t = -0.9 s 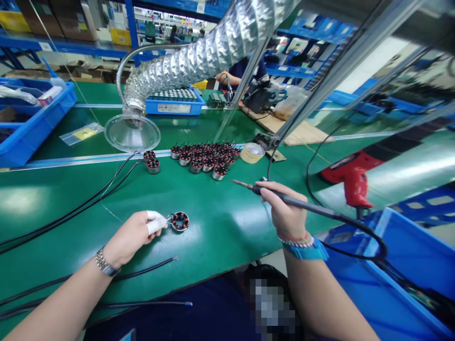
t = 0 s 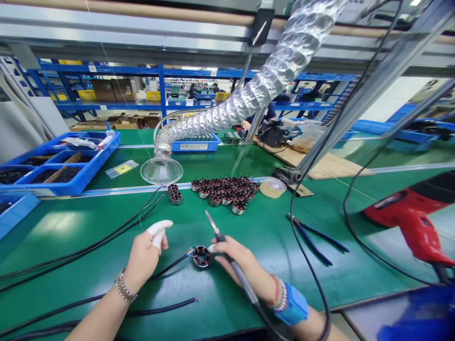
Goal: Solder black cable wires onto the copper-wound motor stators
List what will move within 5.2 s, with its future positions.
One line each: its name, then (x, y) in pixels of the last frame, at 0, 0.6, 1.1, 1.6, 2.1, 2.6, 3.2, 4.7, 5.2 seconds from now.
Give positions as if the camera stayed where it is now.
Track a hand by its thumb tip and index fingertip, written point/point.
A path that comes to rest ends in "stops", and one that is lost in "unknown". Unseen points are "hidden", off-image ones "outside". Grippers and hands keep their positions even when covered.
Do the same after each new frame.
soldering iron: (233, 262) (225, 259) (237, 247) (230, 269) (213, 262) (215, 263) (211, 264) (218, 248) (209, 248)
copper-wound motor stator: (202, 257) (206, 268) (220, 271) (209, 254) (204, 253) hidden hidden (207, 258) (203, 257)
black cable: (92, 299) (89, 302) (87, 303) (103, 289) (101, 292) (101, 292) (101, 290) (105, 290) (105, 288)
left hand: (164, 231)/(170, 226) (182, 247)/(181, 256) (185, 253)/(174, 271) (193, 263)/(191, 270) (194, 253)/(187, 264) (193, 253)/(187, 262) stops
right hand: (220, 252)/(214, 249) (207, 259)/(204, 247) (215, 249)/(212, 242) (212, 260)/(208, 254) (202, 254)/(196, 244) (202, 252)/(197, 247) (201, 253)/(192, 249) (207, 247)/(203, 232) (198, 246)/(193, 239)

